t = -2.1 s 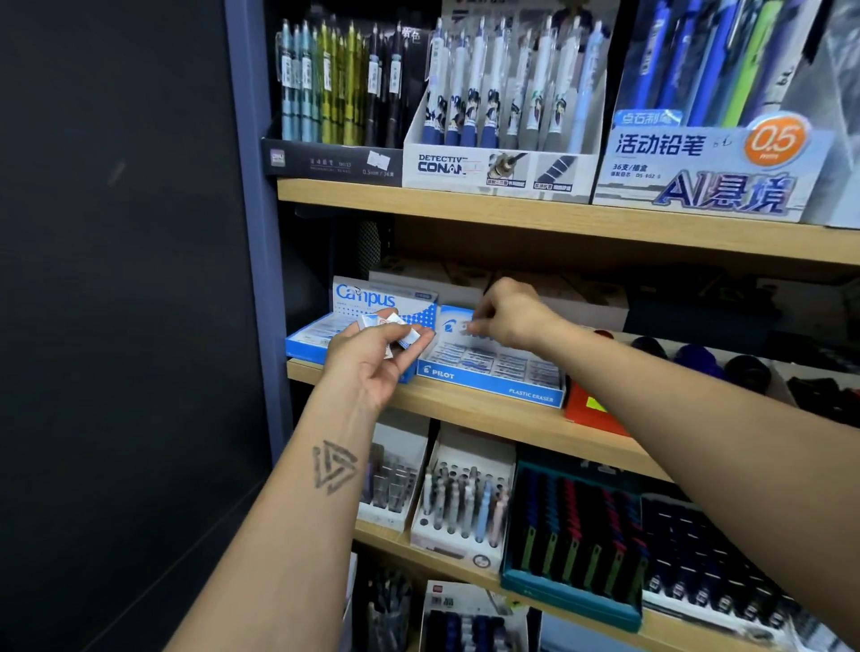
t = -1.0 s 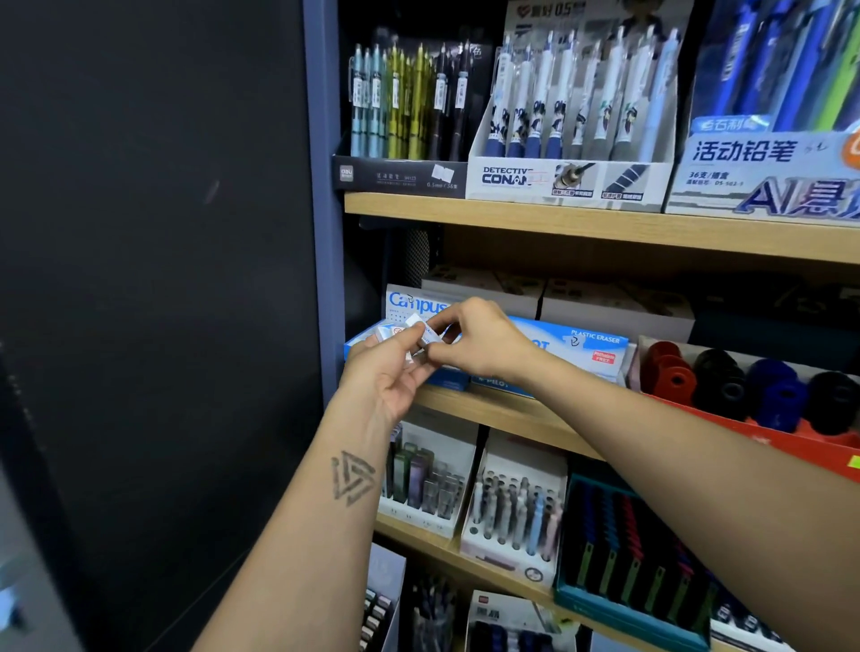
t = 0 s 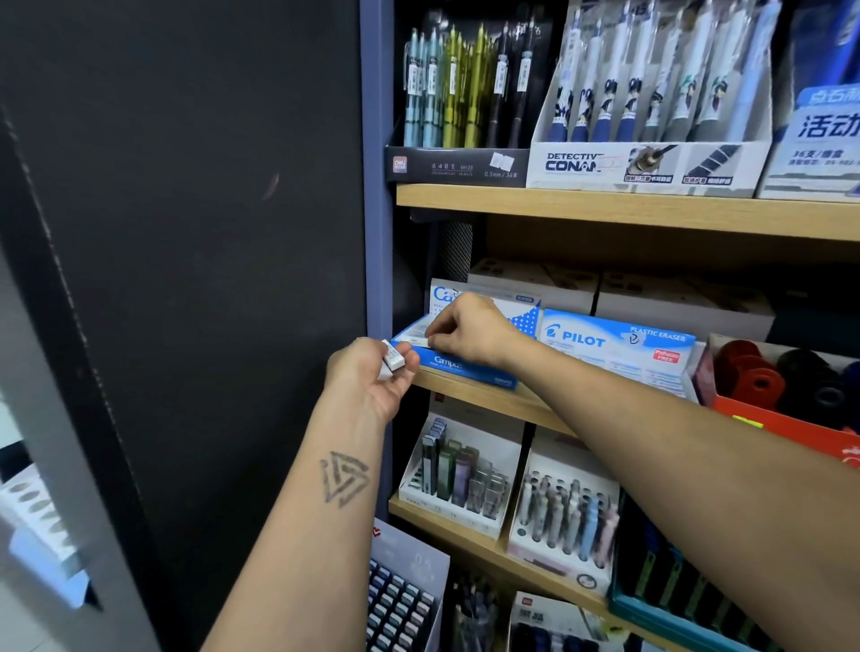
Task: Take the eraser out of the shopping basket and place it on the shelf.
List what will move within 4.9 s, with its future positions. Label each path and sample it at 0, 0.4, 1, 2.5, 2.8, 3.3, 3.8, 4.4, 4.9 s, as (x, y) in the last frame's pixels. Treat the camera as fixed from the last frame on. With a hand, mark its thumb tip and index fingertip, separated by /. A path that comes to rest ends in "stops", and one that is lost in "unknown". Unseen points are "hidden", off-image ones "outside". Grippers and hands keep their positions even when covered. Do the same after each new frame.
first bunch of white and blue erasers: (391, 360) (401, 343) (456, 355) (499, 329) (484, 349) hidden hidden hidden hidden
small white eraser: hidden (412, 343) (488, 326) hidden hidden hidden hidden hidden hidden
left hand: (390, 356)/(396, 348) (414, 348)/(415, 335) (481, 337)/(484, 329) (496, 322)/(506, 308) (486, 342)/(489, 339) (390, 359)/(405, 335) (443, 379)/(448, 349) (450, 379)/(450, 348) (655, 507)/(655, 482)
right hand: (435, 338)/(429, 338) (446, 340)/(425, 330) (499, 349)/(492, 328) (533, 323)/(506, 290) (490, 355)/(472, 318) (480, 324)/(508, 324) (487, 324)/(505, 310) (507, 336)/(496, 324) (711, 569)/(657, 535)

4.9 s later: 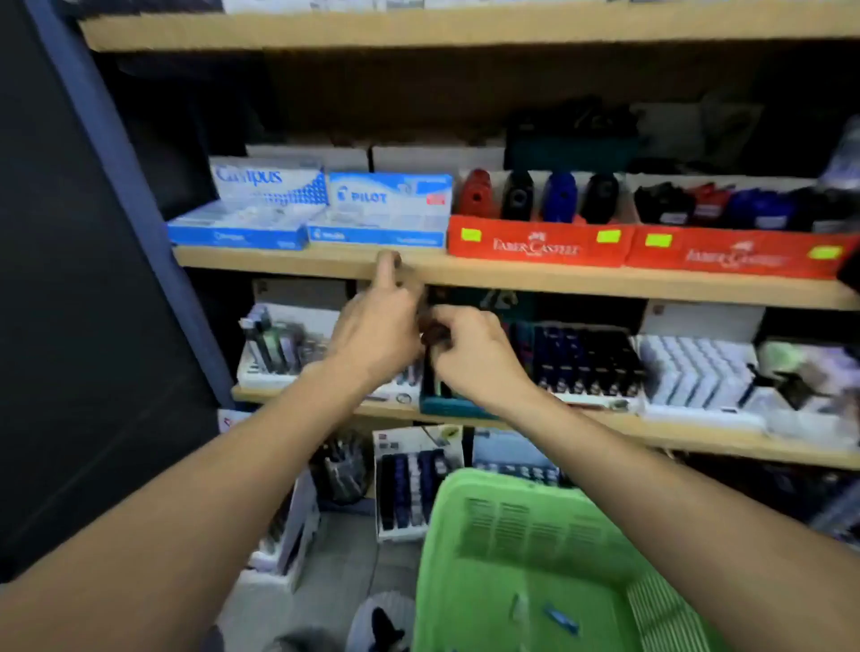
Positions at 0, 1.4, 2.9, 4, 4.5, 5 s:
second bunch of white and blue erasers: hidden outside (502, 619) hidden hidden outside
left hand: (413, 319)/(414, 302) outside (503, 603)/(504, 613) unknown
right hand: (445, 349)/(416, 340) outside/(486, 644) (497, 628)/(509, 615) unknown

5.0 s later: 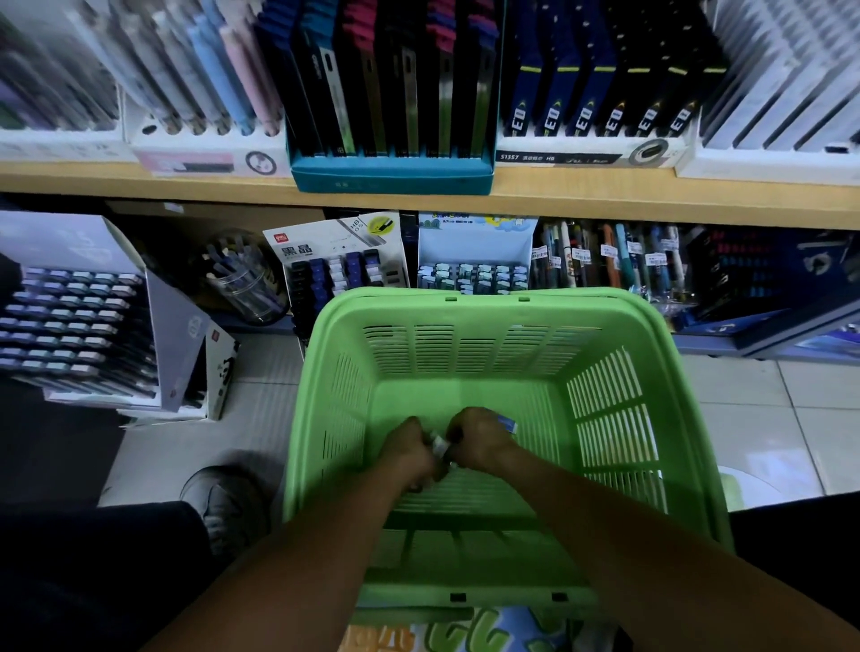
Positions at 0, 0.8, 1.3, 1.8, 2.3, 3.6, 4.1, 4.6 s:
second bunch of white and blue erasers: (438, 446) (409, 386) (397, 454) (411, 431) (421, 413) hidden hidden hidden
small white eraser: (438, 421) (438, 421) (444, 412) (449, 403) (453, 396) hidden outside hidden
left hand: (443, 461)/(427, 442) (452, 353)/(436, 351) (417, 423)/(403, 409) (409, 410)/(413, 410) (422, 407)/(422, 404) unknown
right hand: (444, 447)/(450, 447) (426, 386)/(422, 373) (451, 425)/(449, 410) (444, 435)/(440, 436) (453, 407)/(446, 391) unknown

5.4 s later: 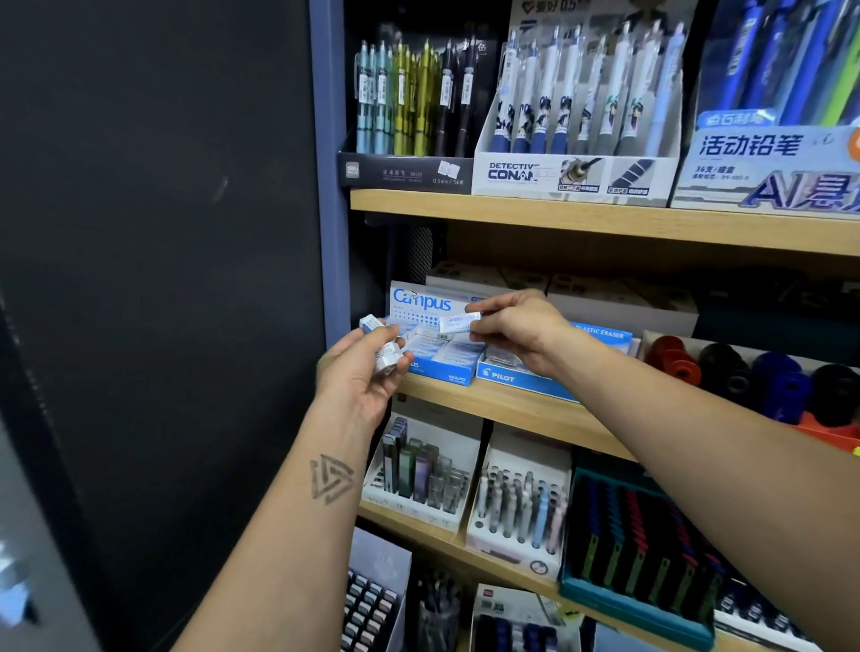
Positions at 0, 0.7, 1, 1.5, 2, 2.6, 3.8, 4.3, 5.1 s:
second bunch of white and blue erasers: (383, 344) (395, 350) (405, 351) (418, 368) (427, 366) (446, 360) (433, 356) (451, 357) (451, 359)
white and blue eraser: hidden hidden (403, 332) (429, 325) (436, 321) (501, 357) hidden hidden hidden
white and blue eraser: hidden hidden hidden hidden hidden hidden (436, 338) (468, 336) hidden
left hand: (407, 331)/(395, 328) (419, 344)/(407, 331) (427, 345)/(406, 328) (440, 347)/(429, 341) (447, 339)/(438, 337) (460, 337)/(448, 334) (422, 331)/(439, 339) (464, 341)/(457, 332) (457, 340)/(450, 342)
right hand: (472, 334)/(467, 316) (442, 335)/(452, 323) (405, 306)/(411, 316) (434, 323)/(429, 309) (436, 322)/(438, 310) (509, 358)/(512, 352) (447, 337)/(448, 328) (483, 353)/(482, 333) (498, 362)/(504, 360)

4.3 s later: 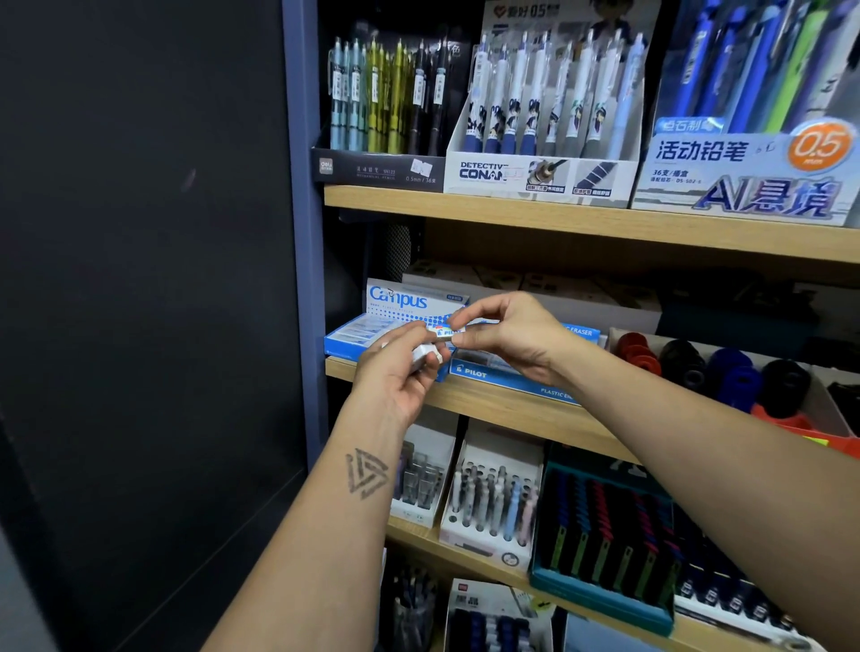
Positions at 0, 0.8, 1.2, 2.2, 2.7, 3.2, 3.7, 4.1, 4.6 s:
second bunch of white and blue erasers: (425, 354) (425, 355) (421, 351) (363, 351) (363, 338) (374, 335) (375, 358) (360, 356) (356, 347)
left hand: (438, 338)/(431, 329) (432, 337)/(425, 338) (414, 333)/(413, 329) (361, 342)/(353, 332) (368, 339)/(365, 319) (386, 345)/(378, 313) (388, 350)/(377, 330) (357, 346)/(354, 329) (356, 343)/(363, 333)
right hand: (457, 349)/(455, 330) (472, 358)/(478, 357) (432, 361)/(434, 352) (434, 331)/(442, 325) (415, 333)/(407, 334) (391, 347)/(384, 314) (399, 320)/(407, 307) (400, 339)/(404, 328) (395, 342)/(409, 340)

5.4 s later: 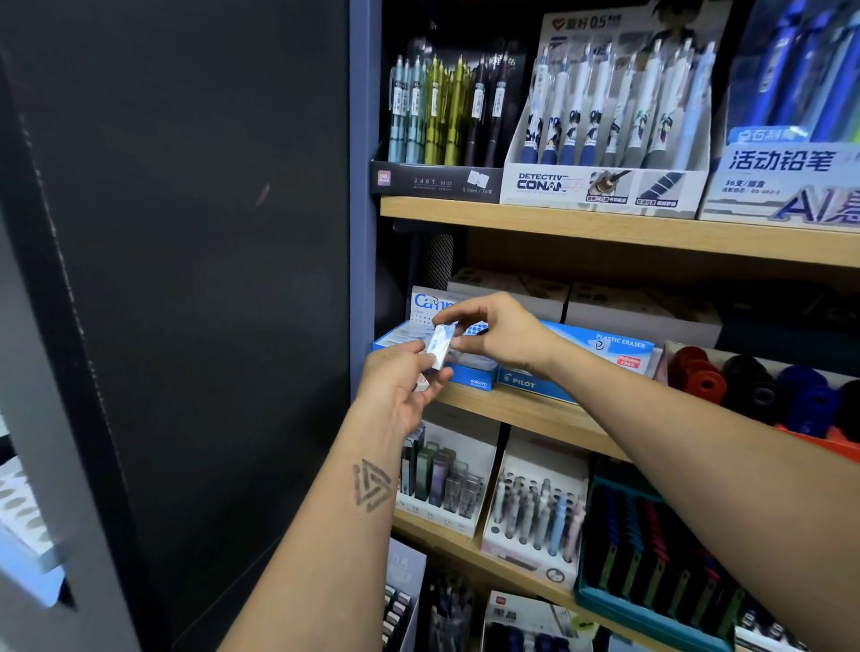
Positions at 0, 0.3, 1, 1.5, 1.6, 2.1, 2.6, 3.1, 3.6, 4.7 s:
second bunch of white and blue erasers: (421, 380) (396, 372) (407, 361) (491, 323) (513, 326) hidden hidden hidden hidden hidden
left hand: (431, 363)/(432, 348) (393, 350)/(405, 343) (390, 336)/(419, 325) (479, 320)/(494, 313) (501, 332)/(511, 324) (517, 369)/(528, 346) (519, 386)/(537, 353) (668, 525)/(683, 521) outside outside
right hand: (452, 344)/(443, 324) (455, 351)/(463, 339) (447, 356)/(439, 362) (500, 333)/(495, 328) (526, 332)/(518, 323) (576, 350)/(581, 336) (583, 362)/(564, 347) (701, 550)/(682, 551) outside outside

